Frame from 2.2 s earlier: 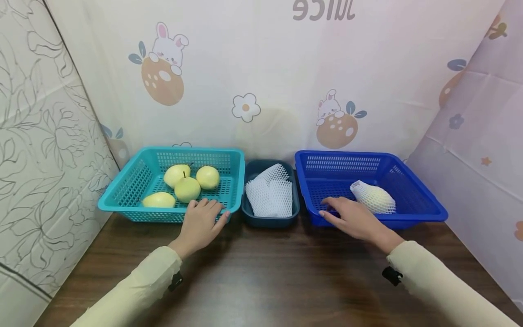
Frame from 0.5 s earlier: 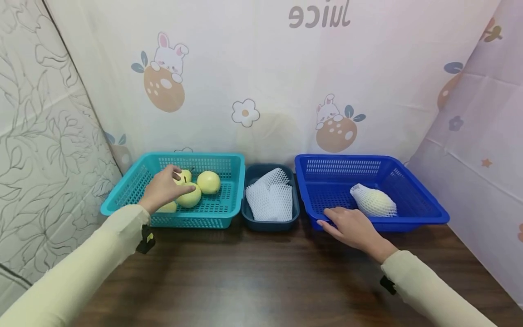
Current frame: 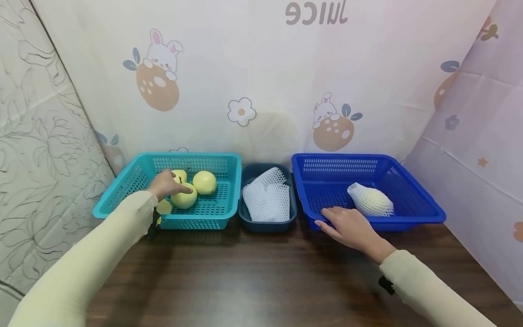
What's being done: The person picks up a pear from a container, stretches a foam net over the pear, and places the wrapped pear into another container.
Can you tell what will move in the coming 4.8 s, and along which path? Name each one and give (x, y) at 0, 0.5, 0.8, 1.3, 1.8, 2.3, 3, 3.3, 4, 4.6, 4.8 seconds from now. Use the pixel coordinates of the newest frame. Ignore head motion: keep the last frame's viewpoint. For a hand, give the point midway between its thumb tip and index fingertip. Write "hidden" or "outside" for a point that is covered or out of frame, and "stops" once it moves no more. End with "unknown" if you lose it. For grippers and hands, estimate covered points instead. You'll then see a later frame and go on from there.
yellow pear: (184, 196) (185, 195) (186, 195) (185, 192) (185, 179) (199, 185) (245, 217) (259, 233) (265, 250) (264, 255) (264, 255)
left hand: (189, 183) (189, 193) (190, 192) (190, 189) (193, 175) (212, 182) (260, 216) (273, 234) (277, 252) (277, 257) (277, 257)

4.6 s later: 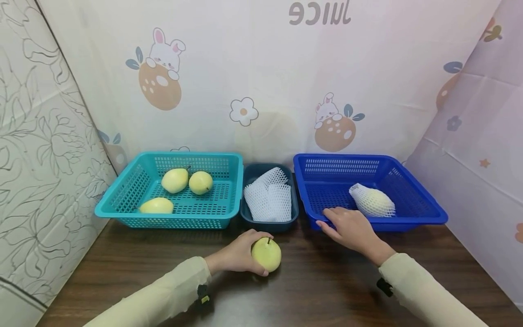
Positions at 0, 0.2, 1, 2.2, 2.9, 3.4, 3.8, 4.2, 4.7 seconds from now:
white foam net: (258, 201) (258, 201) (258, 201) (258, 201) (258, 201) (265, 187) (270, 186) (277, 193) (285, 205)
right hand: (330, 223) (329, 222) (307, 201) (272, 212) (272, 197) (281, 179) (292, 174) (302, 179) (314, 187)

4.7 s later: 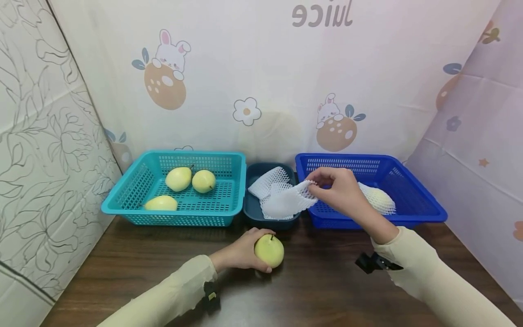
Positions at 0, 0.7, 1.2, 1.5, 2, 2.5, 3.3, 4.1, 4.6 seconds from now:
white foam net: (288, 202) (289, 205) (277, 203) (272, 200) (269, 207) (271, 204) (262, 208) (269, 221) (271, 232)
left hand: (281, 253) (274, 228) (264, 205) (258, 198) (258, 197) (269, 196) (268, 201) (265, 203) (269, 217)
right hand: (316, 186) (317, 190) (306, 190) (301, 194) (299, 193) (280, 201) (286, 202) (282, 214) (291, 218)

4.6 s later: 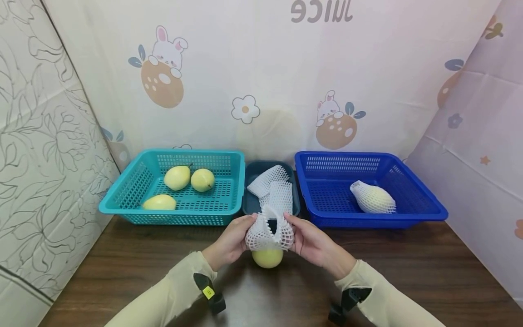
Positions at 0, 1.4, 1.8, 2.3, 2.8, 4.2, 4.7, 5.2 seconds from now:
yellow pear: (267, 252) (268, 250) (268, 249) (269, 242) (272, 236) (268, 234) (273, 235) (274, 237)
white foam net: (270, 232) (268, 251) (268, 250) (269, 243) (272, 238) (268, 234) (273, 236) (274, 238)
left hand: (268, 216) (262, 238) (263, 235) (263, 228) (268, 225) (271, 222) unknown
right hand: (289, 217) (287, 242) (288, 240) (290, 232) (289, 224) (292, 212) (278, 233) (279, 236)

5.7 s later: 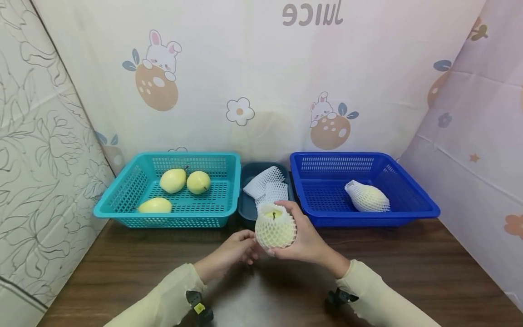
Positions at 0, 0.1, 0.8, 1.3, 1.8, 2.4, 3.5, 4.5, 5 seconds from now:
yellow pear: (275, 228) (280, 221) (322, 172) (329, 165) (322, 172) (318, 178) (322, 185) (326, 185) (326, 185)
white foam net: (275, 229) (279, 222) (321, 172) (327, 166) (321, 172) (316, 179) (321, 186) (325, 185) (325, 185)
left hand: (267, 241) (263, 236) (234, 215) stops
right hand: (281, 228) (285, 221) (328, 170) (334, 164) (330, 172) (328, 182) (328, 181) (321, 205) (321, 218)

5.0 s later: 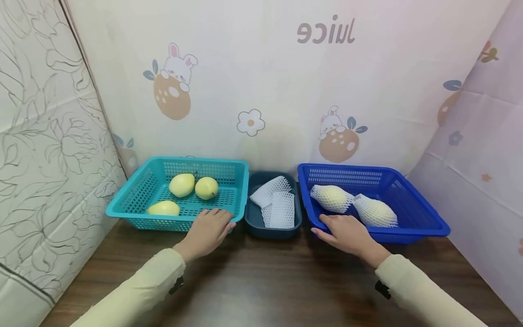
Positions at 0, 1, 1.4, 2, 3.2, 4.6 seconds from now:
yellow pear: (206, 188) (206, 188) (207, 189) (209, 189) (214, 173) (256, 218)
left hand: (242, 223) (222, 189) (217, 185) (215, 187) (222, 175) (267, 223)

